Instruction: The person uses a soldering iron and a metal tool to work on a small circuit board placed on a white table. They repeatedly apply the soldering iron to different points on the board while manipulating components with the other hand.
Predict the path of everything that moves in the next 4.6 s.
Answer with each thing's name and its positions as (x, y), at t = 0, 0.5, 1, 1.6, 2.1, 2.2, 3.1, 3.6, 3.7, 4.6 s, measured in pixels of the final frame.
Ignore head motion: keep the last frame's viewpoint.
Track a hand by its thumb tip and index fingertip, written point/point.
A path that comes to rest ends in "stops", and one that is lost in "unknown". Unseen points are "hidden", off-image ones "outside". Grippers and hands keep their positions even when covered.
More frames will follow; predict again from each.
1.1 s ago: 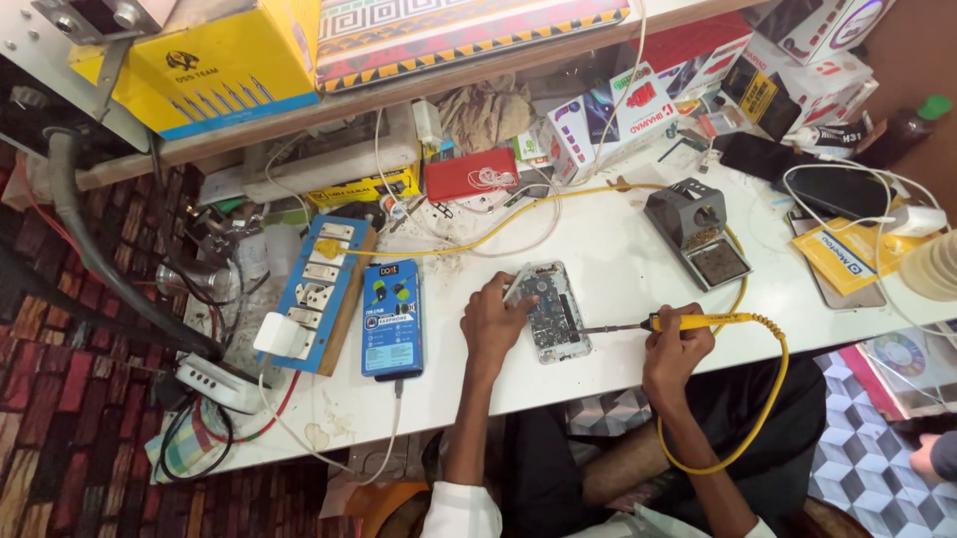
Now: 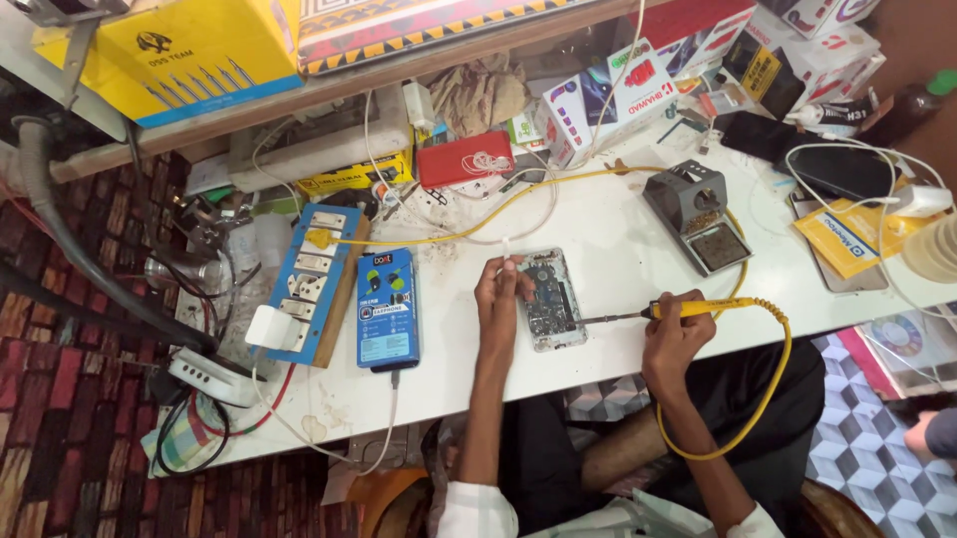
yellow soldering iron: (655, 311) (657, 313) (659, 312) (660, 311) (659, 310) (658, 311) (660, 311) (677, 302) (677, 303) (661, 311)
thin metal tweezers: (505, 254) (517, 307) (522, 295) (518, 299) (520, 301) (520, 299) (509, 297) (509, 301) stops
left hand: (509, 259)/(524, 260) (532, 287)/(544, 290) (531, 295)/(535, 299) (529, 300)/(537, 302) (525, 299)/(538, 302) (528, 296)/(538, 308) (518, 294)/(533, 296) (518, 297)/(533, 311) stops
right hand: (668, 292)/(667, 313) (672, 292)/(672, 313) (671, 292)/(669, 312) (673, 292)/(671, 311) (671, 292)/(671, 313) (670, 292)/(672, 313) (670, 291)/(670, 312) (690, 287)/(693, 308) (694, 286)/(693, 306) (676, 293)/(670, 309)

